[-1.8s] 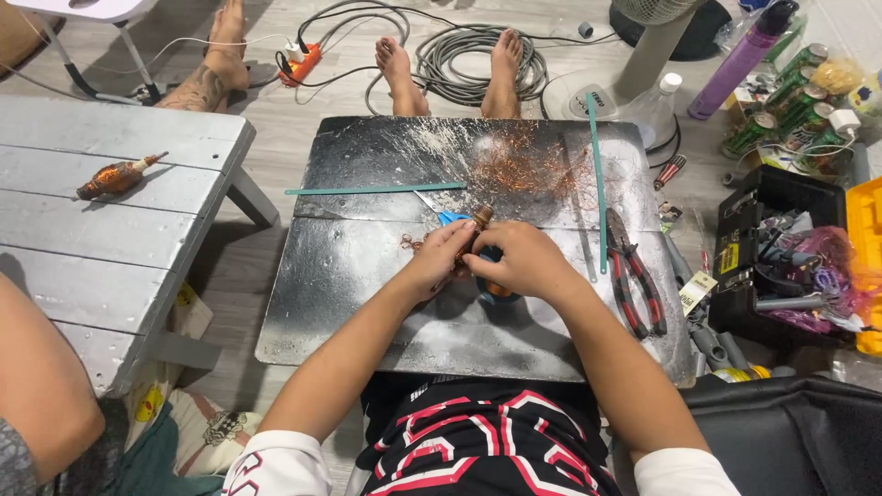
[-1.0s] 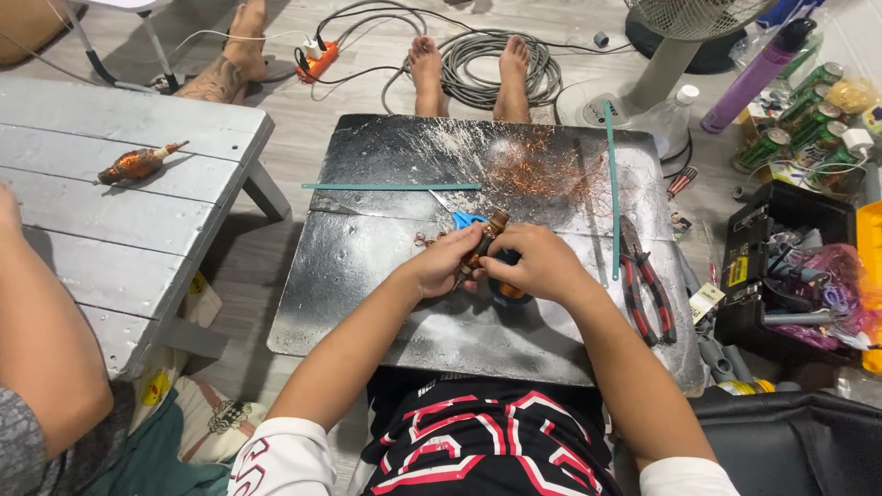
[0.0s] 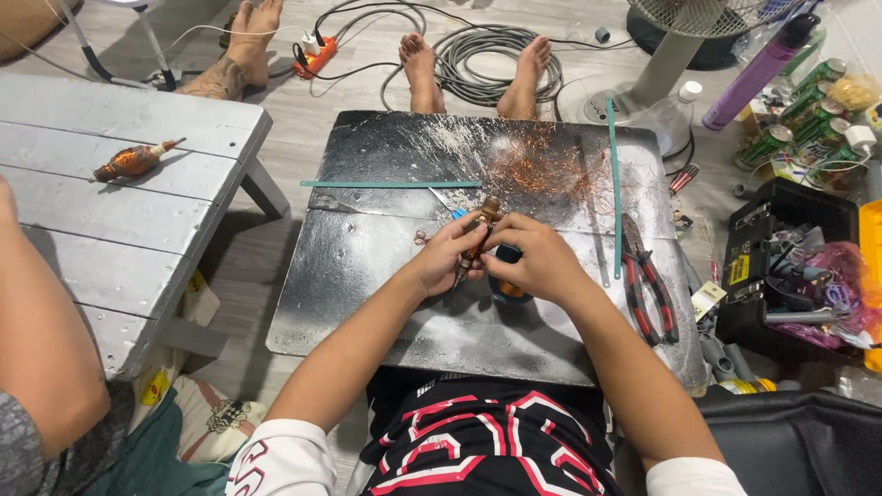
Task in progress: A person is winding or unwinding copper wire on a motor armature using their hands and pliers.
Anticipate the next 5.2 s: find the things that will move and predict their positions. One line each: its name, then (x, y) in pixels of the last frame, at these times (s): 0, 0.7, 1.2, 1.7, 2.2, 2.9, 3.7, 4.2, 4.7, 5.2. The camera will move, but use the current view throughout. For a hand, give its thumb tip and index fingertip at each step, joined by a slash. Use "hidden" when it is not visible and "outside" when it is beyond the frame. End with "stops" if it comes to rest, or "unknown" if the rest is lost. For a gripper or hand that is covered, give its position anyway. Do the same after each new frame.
right hand: (484, 259)/(487, 253) (484, 258)/(492, 257) (487, 253)/(491, 250) (484, 261)/(487, 255) (485, 258)/(493, 251) (481, 253)/(505, 241) (488, 252)/(491, 250) stops

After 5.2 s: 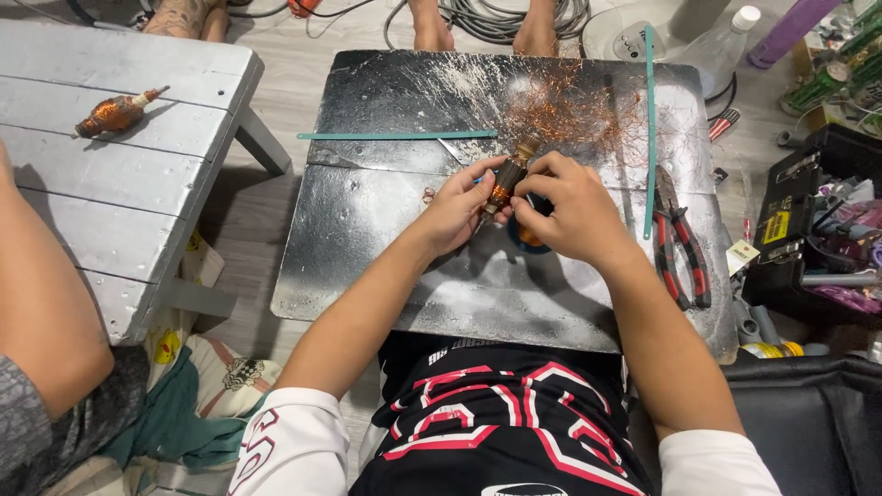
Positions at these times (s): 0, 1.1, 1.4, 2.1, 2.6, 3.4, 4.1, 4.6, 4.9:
right hand: (514, 200)/(519, 202) (517, 205)/(523, 195) (517, 203)/(537, 190) (511, 202)/(519, 194) (505, 211)/(522, 194) (512, 208)/(531, 187) (513, 214)/(533, 183) (510, 213)/(528, 171) (507, 208)/(527, 178)

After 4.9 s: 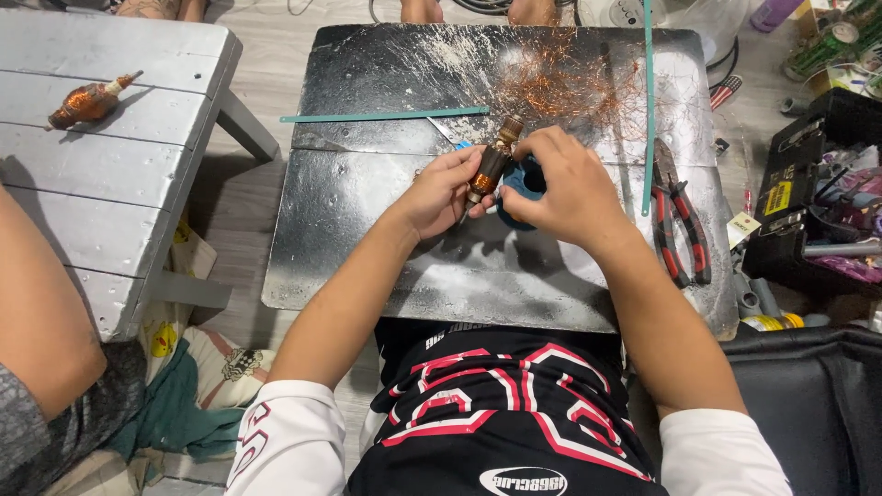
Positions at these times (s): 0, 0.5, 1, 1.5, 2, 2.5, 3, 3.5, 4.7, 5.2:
copper-wound motor armature with dark core: (492, 164) (496, 161) (499, 155) (497, 157) (488, 156) (483, 158) (474, 157) (465, 155) (473, 154) (481, 161)
blue spool of copper wire: (522, 194) (522, 194) (522, 194) (522, 194) (527, 188) (536, 194) (556, 215) (567, 234) (574, 242) (574, 242)
left hand: (475, 154)/(496, 148) (488, 163)/(502, 149) (496, 168)/(499, 139) (493, 157)/(503, 136) (469, 142)/(491, 139) (466, 141)/(488, 145) (465, 127)/(483, 153) (450, 112)/(481, 168) (468, 134)/(479, 166) (467, 133)/(503, 150)
right hand: (499, 190)/(519, 157) (499, 191)/(524, 179) (505, 190)/(529, 180) (506, 205)/(527, 157) (508, 193)/(539, 136) (510, 197)/(533, 152) (539, 180)/(573, 174) (547, 168)/(581, 188) (508, 181)/(502, 195) (513, 182)/(507, 191)

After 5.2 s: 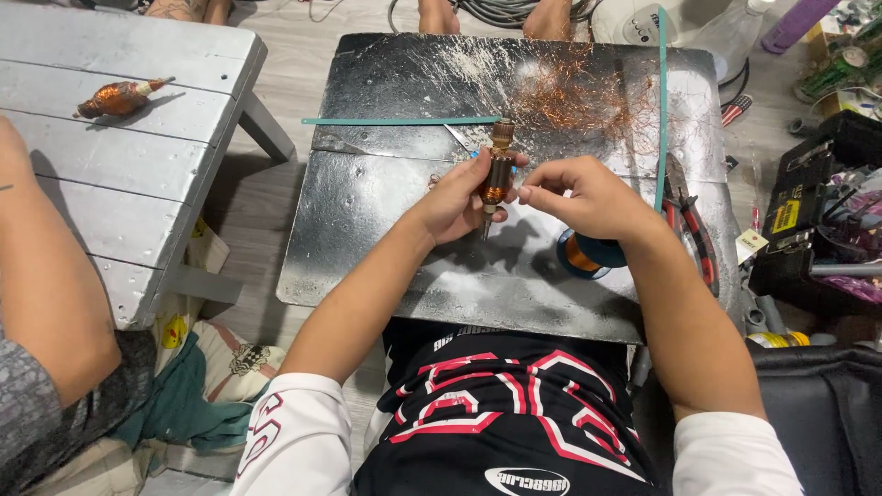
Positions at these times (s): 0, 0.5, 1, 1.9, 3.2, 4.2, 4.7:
copper-wound motor armature with dark core: (498, 171) (502, 176) (505, 177) (512, 187) (527, 179) (528, 193) (527, 191)
left hand: (485, 142)/(520, 160) (486, 149)/(510, 161) (496, 158)/(507, 153) (511, 166)/(531, 171) (527, 199)/(531, 164) (522, 199)/(535, 188) (515, 183)/(532, 176)
right hand: (529, 192)/(523, 201) (525, 194)/(522, 202) (526, 198)/(524, 204) (539, 206)/(537, 209) (533, 216)/(544, 219) (538, 218)/(552, 228) (532, 219)/(551, 217)

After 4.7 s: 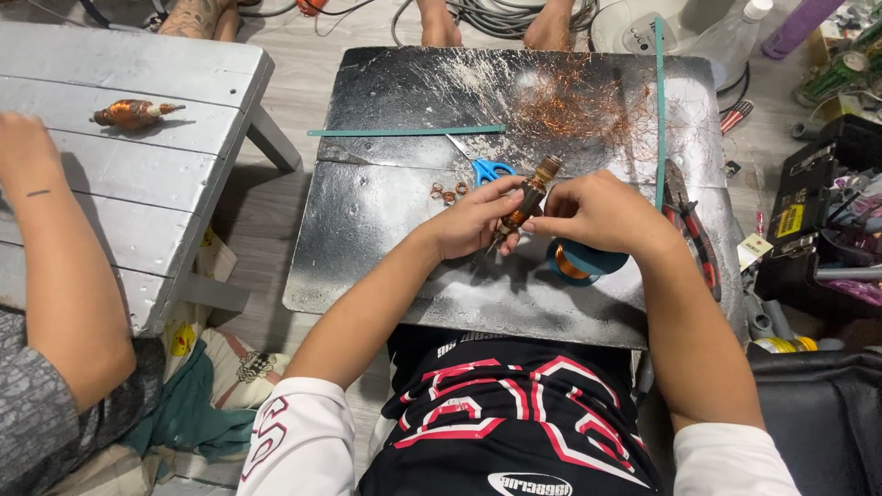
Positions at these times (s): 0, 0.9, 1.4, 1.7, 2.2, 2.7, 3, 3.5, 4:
blue spool of copper wire: (584, 256) (584, 256) (584, 256) (584, 256) (567, 249) (567, 248) (560, 247) (551, 249) (551, 249)
left hand: (516, 191)/(533, 183) (521, 212)/(529, 192) (515, 200)/(530, 193) (509, 188)/(526, 185) (510, 184)/(514, 187) (517, 197)/(515, 189) (509, 180)/(516, 190) (499, 173)/(513, 194) (499, 161)/(512, 185)
right hand: (534, 227)/(553, 224) (527, 228)/(556, 226) (530, 235)/(551, 228) (530, 229)/(553, 224) (520, 223)/(548, 219) (526, 220)/(550, 217) (522, 218)/(545, 212) (521, 217)/(540, 212) (515, 217)/(526, 220)

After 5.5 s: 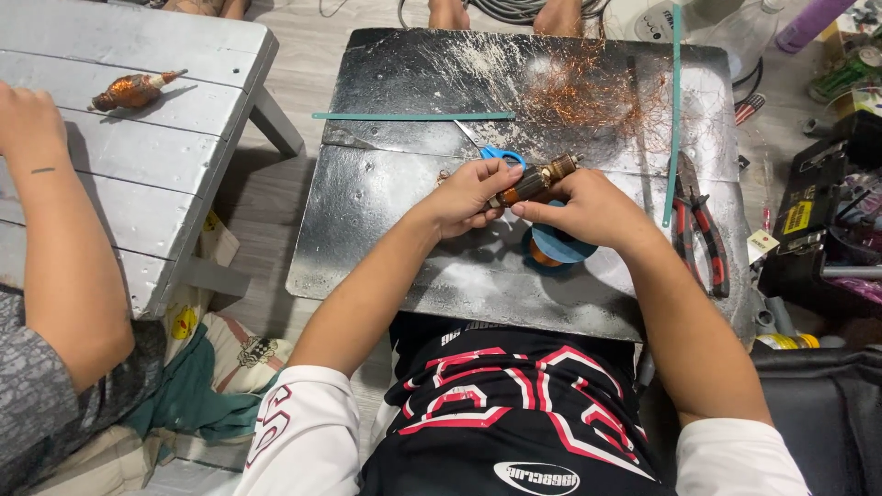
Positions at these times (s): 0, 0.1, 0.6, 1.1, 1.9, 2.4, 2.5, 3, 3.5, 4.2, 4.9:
copper-wound motor armature with dark core: (532, 183) (531, 183) (536, 182) (533, 183) (531, 176) (530, 178) (531, 178) (526, 174) (529, 177) (534, 170) (521, 156)
blue spool of copper wire: (557, 244) (557, 244) (557, 244) (553, 238) (548, 235) stops
left hand: (514, 168)/(501, 187) (514, 165)/(505, 185) (512, 180)/(517, 188) (508, 176)/(519, 184) (513, 167)/(507, 171) (511, 172)/(509, 173) (516, 183)/(511, 175) (510, 177)/(508, 175) (509, 175)/(510, 177) (517, 180)/(528, 156) (506, 158)/(514, 145)
right hand: (524, 214)/(535, 212) (523, 211)/(537, 212) (521, 211)/(540, 210) (521, 215)/(536, 210) (526, 210)/(536, 210) (521, 211)/(531, 207) (517, 211)/(529, 206) (517, 205)/(564, 127) (520, 205)/(537, 146) (521, 191)/(549, 155) (526, 188)/(548, 150)

